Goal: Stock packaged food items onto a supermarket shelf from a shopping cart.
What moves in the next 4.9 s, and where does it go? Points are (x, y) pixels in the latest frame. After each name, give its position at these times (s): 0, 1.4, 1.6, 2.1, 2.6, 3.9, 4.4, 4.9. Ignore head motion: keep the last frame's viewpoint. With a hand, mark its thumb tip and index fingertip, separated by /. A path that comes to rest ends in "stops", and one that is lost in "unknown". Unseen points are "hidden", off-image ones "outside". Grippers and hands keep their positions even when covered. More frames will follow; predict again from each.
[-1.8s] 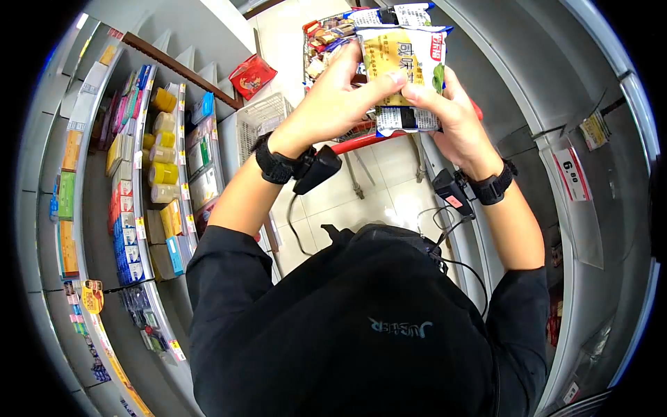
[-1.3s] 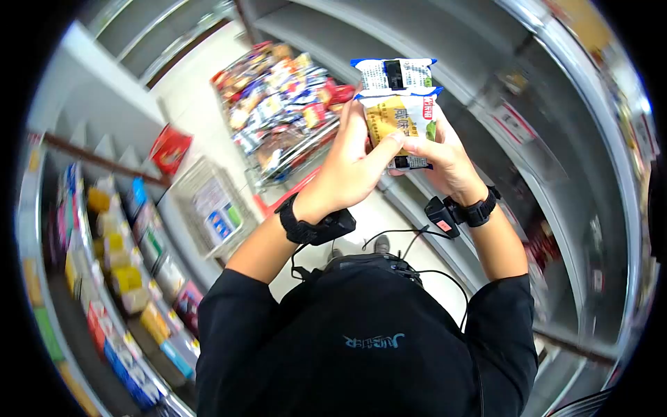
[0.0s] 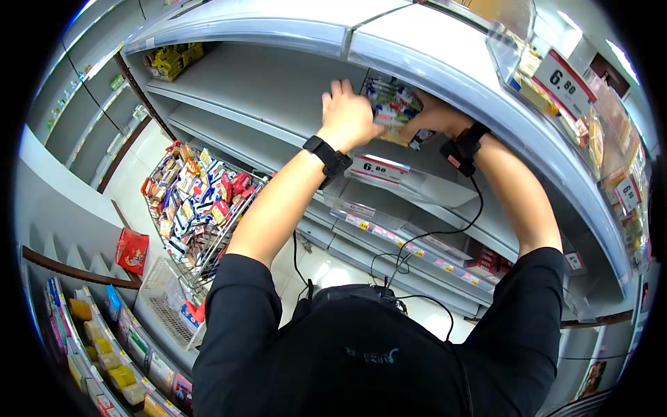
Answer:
stack of yellow-and-white cracker packets: (396, 113) (383, 120) (384, 119) (383, 118) (383, 121) (376, 131) stops
left hand: (378, 129)/(361, 104) (370, 128)/(371, 113) (370, 128)/(371, 113) (372, 127)/(371, 111) (375, 129)/(371, 109) (267, 279)/(276, 246) (282, 215)/(287, 200) (304, 177)/(307, 168)
right hand: (406, 134)/(404, 94) (383, 146)/(393, 104) (381, 140)/(391, 100) (385, 149)/(387, 113) (392, 116)/(404, 102) (208, 182)/(215, 174) (400, 160)/(411, 131) (391, 153)/(368, 129)

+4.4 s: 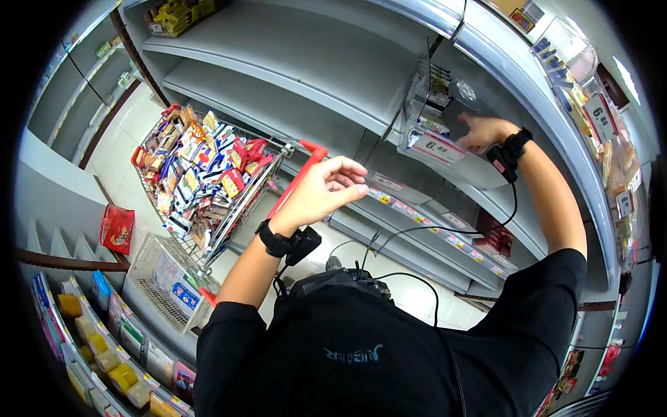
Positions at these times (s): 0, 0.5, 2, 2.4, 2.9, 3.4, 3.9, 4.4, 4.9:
yellow-and-white cracker packet: hidden hidden hidden hidden hidden hidden (158, 239) (174, 217) (165, 242)
left hand: (363, 189)/(365, 173) (382, 150)/(381, 140) (355, 159)/(355, 149) (350, 162)/(348, 151) (337, 182)/(336, 168) (142, 256)/(137, 246) (152, 264)/(148, 259) (184, 230)/(172, 213) (166, 245)/(171, 237)
right hand: (458, 144)/(461, 117) (442, 134)/(421, 108) (436, 111)/(435, 93) (441, 112)/(440, 94) (470, 98)/(471, 87) (269, 208)/(268, 191) (202, 256)/(200, 237) (195, 260)/(203, 242) (173, 262)/(183, 230)

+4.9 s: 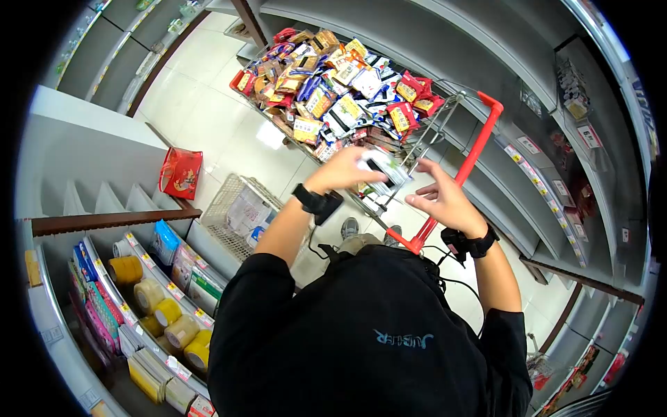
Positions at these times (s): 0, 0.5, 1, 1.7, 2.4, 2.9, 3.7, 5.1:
yellow-and-white cracker packet: (384, 172) (428, 166) (435, 163) (441, 164) (416, 167) (441, 167) (524, 215) (600, 106)
yellow-and-white cracker packet: (345, 115) (347, 110) (320, 116) (334, 131) (400, 176) (429, 175) (516, 221) (600, 111)
yellow-and-white cracker packet: hidden hidden (351, 102) (351, 102) (351, 102) (352, 104) (503, 234) (601, 118)
left hand: (383, 176)/(383, 166) (360, 133)/(337, 103) (314, 115)/(317, 114) (332, 124)/(329, 123) (400, 165)/(399, 144) (357, 109)/(353, 107) (507, 234)/(502, 207) (601, 116)/(606, 97)
right hand: (410, 197)/(419, 158) (426, 178)/(430, 171) (433, 174)/(437, 163) (438, 171)/(438, 162) (413, 182)/(407, 163) (426, 188)/(435, 165) (518, 234)/(517, 205) (602, 127)/(598, 99)

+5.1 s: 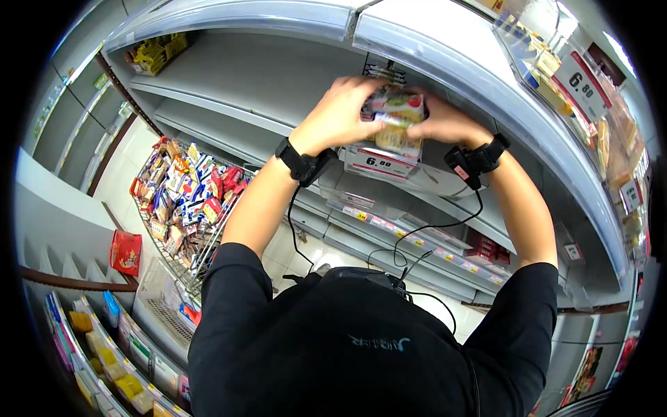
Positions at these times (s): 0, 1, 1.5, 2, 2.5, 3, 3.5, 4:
yellow-and-white cracker packet: (394, 102) (386, 123) (385, 123) (385, 123) hidden hidden hidden hidden
yellow-and-white cracker packet: (396, 109) (385, 134) (383, 136) (383, 136) hidden hidden hidden hidden
yellow-and-white cracker packet: (397, 121) (386, 147) (381, 148) (381, 148) hidden hidden hidden hidden
left hand: (380, 118)/(384, 79) (368, 127)/(367, 120) (372, 123)/(377, 112) (361, 131)/(368, 118) (232, 260)/(231, 251) (165, 311)/(162, 304) (150, 272)/(150, 266) (168, 235)/(164, 227)
right hand: (407, 133)/(402, 92) (404, 147)/(406, 122) (391, 130)/(407, 139) (403, 117)/(418, 107) (305, 240)/(303, 236) (231, 280)/(230, 276) (186, 275)/(193, 262) (192, 271)/(196, 261)

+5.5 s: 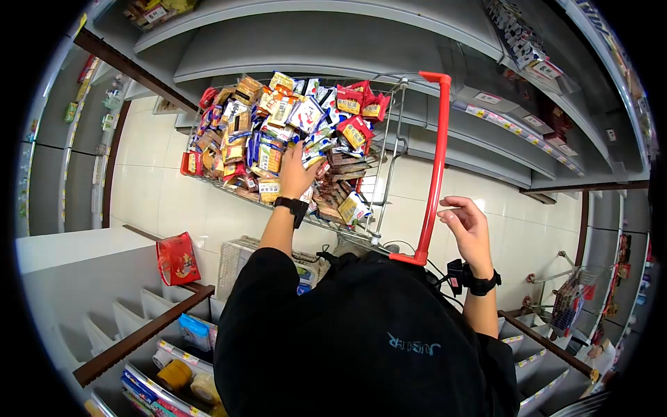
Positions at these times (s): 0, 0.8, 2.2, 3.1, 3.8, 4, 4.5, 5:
bunch of yellow-and-white cracker packets: (316, 149) (307, 153) (414, 179) (419, 201) (435, 192) (461, 211) (542, 279) (573, 214)
left hand: (318, 160)/(300, 138) (318, 165)/(290, 146) (359, 173)/(355, 155) (405, 214)/(402, 173) (420, 216)/(410, 154) (453, 245)/(448, 186) (556, 276)/(550, 257) (578, 195)/(574, 182)
right hand: (447, 212)/(446, 198) (427, 209)/(426, 193) (446, 191)/(454, 162) (433, 202)/(435, 174) (461, 190)/(440, 178) (488, 207)/(465, 194) (544, 292)/(537, 267) (580, 226)/(577, 194)

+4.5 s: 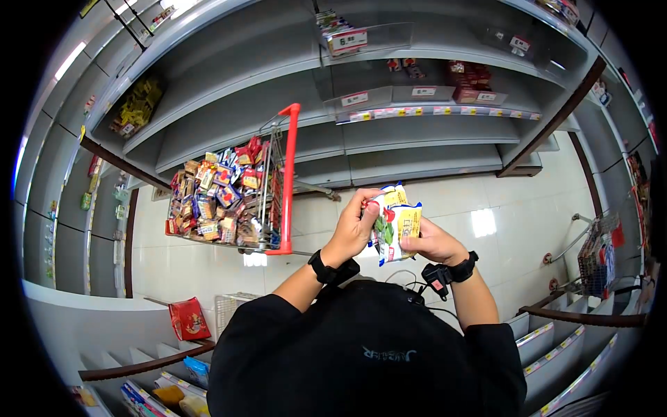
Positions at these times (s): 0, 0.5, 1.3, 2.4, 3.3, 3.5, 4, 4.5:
bunch of yellow-and-white cracker packets: (393, 224) (412, 136) (366, 5) (348, 17) (342, 17) stops
left hand: (378, 205)/(382, 193) (389, 110)/(396, 104) (359, 37)/(357, 34) (344, 45)/(345, 44) (336, 52)/(338, 55) (327, 70)/(328, 72) (260, 175)/(262, 176) (197, 263)/(199, 263)
right hand: (398, 238)/(386, 214) (411, 137)/(403, 112) (363, 6)/(363, 5) (339, 11)/outside (353, 9)/outside (371, 12)/outside (321, 105)/(309, 97) (221, 188)/(213, 176)

